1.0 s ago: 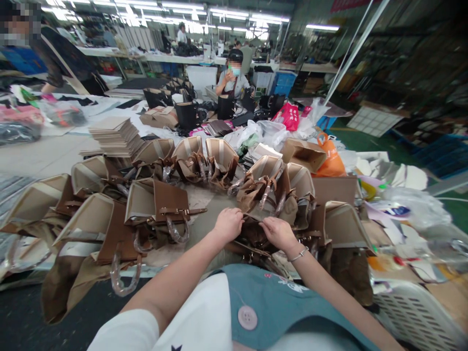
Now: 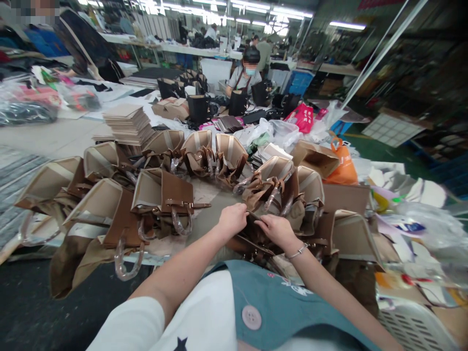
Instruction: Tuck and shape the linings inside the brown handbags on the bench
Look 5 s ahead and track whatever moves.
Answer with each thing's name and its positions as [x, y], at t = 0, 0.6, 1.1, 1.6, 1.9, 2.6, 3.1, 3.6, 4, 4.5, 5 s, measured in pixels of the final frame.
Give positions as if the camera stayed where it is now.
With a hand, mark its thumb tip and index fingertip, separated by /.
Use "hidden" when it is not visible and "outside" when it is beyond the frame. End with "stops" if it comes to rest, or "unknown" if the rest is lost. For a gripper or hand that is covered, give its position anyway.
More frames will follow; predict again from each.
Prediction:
left hand: [247, 213]/[244, 214] [248, 213]/[245, 213] [242, 221]/[243, 211] [229, 207]/[239, 194] [248, 220]/[253, 208] [247, 223]/[249, 215] [249, 220]/[249, 214] [249, 216]/[250, 217] [249, 213]/[247, 213] [247, 212]/[248, 203] [231, 223]/[232, 199]
right hand: [257, 222]/[262, 225] [252, 222]/[255, 218] [254, 217]/[258, 222] [257, 217]/[262, 222] [260, 219]/[263, 223] [256, 217]/[255, 216] [255, 216]/[256, 217] [255, 216]/[255, 217] [254, 216]/[255, 218] [253, 212]/[255, 214] [254, 211]/[257, 214]

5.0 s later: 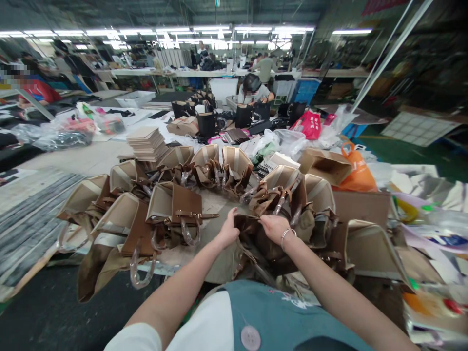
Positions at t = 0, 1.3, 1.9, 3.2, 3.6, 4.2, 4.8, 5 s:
left hand: [236, 233]/[237, 209] [254, 227]/[259, 223] [257, 226]/[259, 225] [257, 219]/[254, 223] [253, 221]/[252, 221] [252, 218]/[252, 220] [252, 221]/[253, 216] [253, 219]/[253, 220]
right hand: [259, 222]/[262, 225] [268, 228]/[270, 231] [268, 228]/[270, 231] [261, 222]/[262, 222] [261, 220]/[263, 224] [261, 221]/[263, 224] [258, 219]/[260, 221] [259, 219]/[260, 221]

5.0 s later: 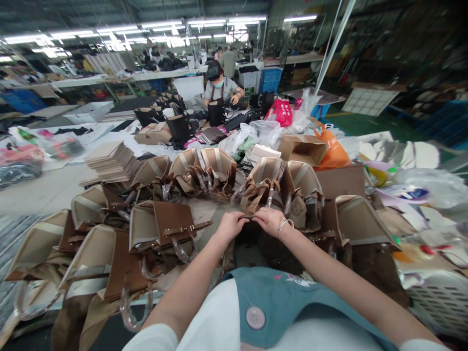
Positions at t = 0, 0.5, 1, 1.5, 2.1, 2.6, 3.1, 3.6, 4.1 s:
brown handbag with olive lining: [254, 244] [254, 243] [254, 243] [254, 243] [250, 244] [250, 231] [258, 239] [255, 244] [256, 245]
left hand: [247, 220]/[248, 220] [245, 219]/[248, 219] [244, 218]/[248, 218] [241, 219]/[245, 218] [241, 220]/[245, 218] [238, 217]/[248, 218] [242, 215]/[248, 217] [238, 214]/[240, 213] [235, 214]/[236, 213]
right hand: [253, 218]/[255, 219] [253, 217]/[256, 220] [250, 217]/[252, 220] [250, 217]/[252, 220] [250, 217]/[250, 221] [247, 220]/[250, 219] [255, 225]/[256, 224] [267, 230]/[265, 216] [280, 239]/[289, 245]

